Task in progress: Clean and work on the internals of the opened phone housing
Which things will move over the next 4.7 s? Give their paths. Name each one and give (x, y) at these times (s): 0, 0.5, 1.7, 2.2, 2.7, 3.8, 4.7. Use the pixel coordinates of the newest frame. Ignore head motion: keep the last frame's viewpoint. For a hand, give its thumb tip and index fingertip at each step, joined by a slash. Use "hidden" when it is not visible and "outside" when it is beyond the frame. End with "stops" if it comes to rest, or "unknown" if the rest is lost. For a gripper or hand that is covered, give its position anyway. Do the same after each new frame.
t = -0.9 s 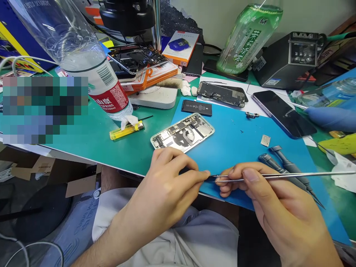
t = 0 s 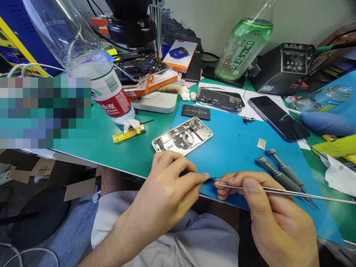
long metal tweezers: (285, 193) (279, 179) (283, 186) (283, 184) (283, 186) (286, 192) (292, 193)
right hand: (244, 179)/(227, 187) (242, 172)/(224, 182) (247, 174)/(225, 183) (249, 172)/(226, 182) (249, 174)/(226, 184) (245, 178)/(224, 185) (252, 178)/(229, 185)

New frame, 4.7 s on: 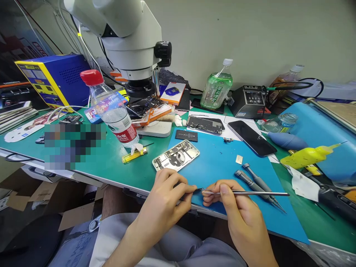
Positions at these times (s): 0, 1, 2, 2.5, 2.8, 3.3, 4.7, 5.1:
long metal tweezers: (245, 193) (239, 187) (232, 180) (237, 185) (233, 181) (237, 185) (248, 193) (268, 198)
small black phone component: (198, 190) (198, 190) (197, 188) (198, 188) (197, 187) (197, 188) (196, 190) (193, 183)
left hand: (190, 190)/(197, 189) (191, 191)/(197, 188) (191, 189)/(197, 187) (192, 189)/(197, 187) (192, 189)/(197, 187) (192, 190)/(198, 187) (190, 187)/(195, 187) (188, 183)/(195, 180)
right hand: (221, 184)/(209, 192) (217, 181)/(206, 191) (218, 175)/(207, 185) (216, 179)/(206, 187) (215, 175)/(206, 183) (216, 179)/(207, 186) (232, 182)/(217, 189) (252, 185)/(227, 183)

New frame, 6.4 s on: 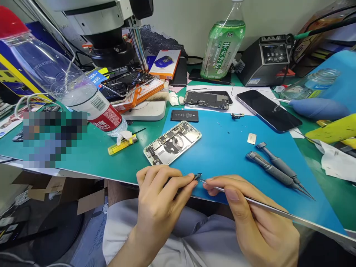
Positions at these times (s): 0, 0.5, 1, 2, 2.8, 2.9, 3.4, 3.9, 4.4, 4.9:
long metal tweezers: (276, 211) (273, 209) (279, 195) (279, 205) (280, 203) (277, 199) (279, 206) (281, 204) (282, 206) (279, 203)
right hand: (224, 188)/(207, 186) (222, 188)/(204, 185) (229, 180)/(209, 186) (225, 183)/(207, 187) (227, 183)/(208, 188) (227, 182)/(209, 188) (227, 184)/(208, 187) (229, 184)/(210, 188) stops

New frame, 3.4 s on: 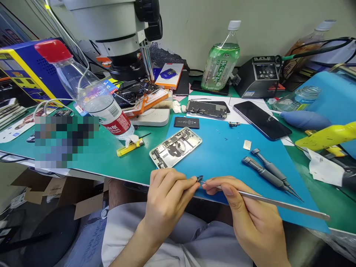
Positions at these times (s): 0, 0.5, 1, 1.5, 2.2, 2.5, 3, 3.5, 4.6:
long metal tweezers: (265, 200) (267, 199) (268, 200) (266, 198) (268, 202) (267, 196) (273, 199) (288, 191) (303, 203)
small black phone component: (199, 179) (200, 179) (201, 179) (200, 179) (201, 179) (200, 179) (201, 180) (199, 186) (203, 176)
left hand: (195, 181)/(198, 181) (195, 181)/(198, 181) (195, 181)/(198, 181) (195, 182)/(199, 182) (195, 182)/(199, 182) (195, 182)/(198, 182) (196, 183)/(199, 181) (193, 185)/(201, 178) (201, 179)/(206, 171)
right hand: (224, 183)/(208, 186) (225, 183)/(210, 187) (225, 185)/(209, 186) (226, 184)/(211, 189) (224, 185)/(208, 186) (226, 182)/(211, 188) (234, 185)/(216, 187) (259, 176)/(233, 172) (253, 178)/(238, 172)

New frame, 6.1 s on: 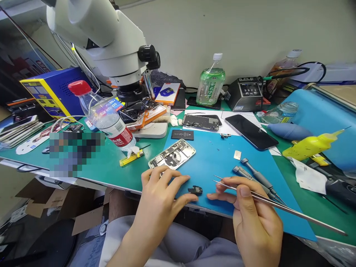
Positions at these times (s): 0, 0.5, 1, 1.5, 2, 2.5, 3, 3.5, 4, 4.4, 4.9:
long metal tweezers: (278, 206) (276, 205) (274, 205) (261, 201) (247, 202) (242, 204) (245, 208) (248, 199) (247, 211) (247, 203) (245, 203)
left hand: (194, 189)/(192, 180) (195, 190)/(197, 181) (198, 191)/(200, 194) (195, 190)/(197, 187) (190, 191)/(193, 190) (188, 190)/(193, 191) (187, 190)/(194, 190) (186, 190)/(194, 192) stops
right hand: (240, 186)/(226, 184) (240, 185)/(225, 183) (244, 187)/(228, 184) (233, 194)/(218, 195) (220, 194)/(208, 199) (214, 197)/(203, 201) (212, 197)/(202, 200) (213, 193)/(202, 200) (208, 197)/(199, 201) (211, 195)/(202, 202) (212, 195)/(202, 202)

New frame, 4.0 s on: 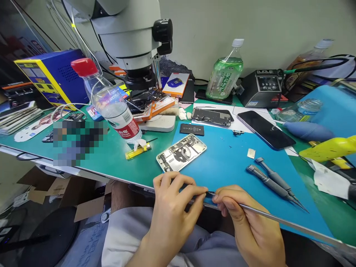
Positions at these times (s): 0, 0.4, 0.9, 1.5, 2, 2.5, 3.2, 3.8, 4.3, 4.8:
long metal tweezers: (277, 219) (275, 209) (273, 209) (269, 204) (267, 205) (316, 214) (329, 250) (320, 261) outside outside
small black phone component: (209, 193) (210, 194) (210, 195) (210, 193) (209, 194) (208, 192) (212, 189) (216, 187) stops
left hand: (200, 190)/(208, 192) (200, 189)/(208, 192) (202, 190)/(209, 193) (201, 191)/(208, 193) (202, 191)/(208, 193) (200, 190)/(207, 191) (214, 183)/(222, 180) (242, 213)/(247, 213) (170, 205)/(189, 220) (214, 213)/(217, 201)
right hand: (227, 199)/(217, 203) (230, 197)/(220, 203) (231, 197)/(220, 204) (232, 194)/(222, 204) (230, 195)/(219, 203) (274, 193)/(251, 188) (293, 214)/(279, 210) (283, 235)/(262, 230) outside/(345, 232) outside

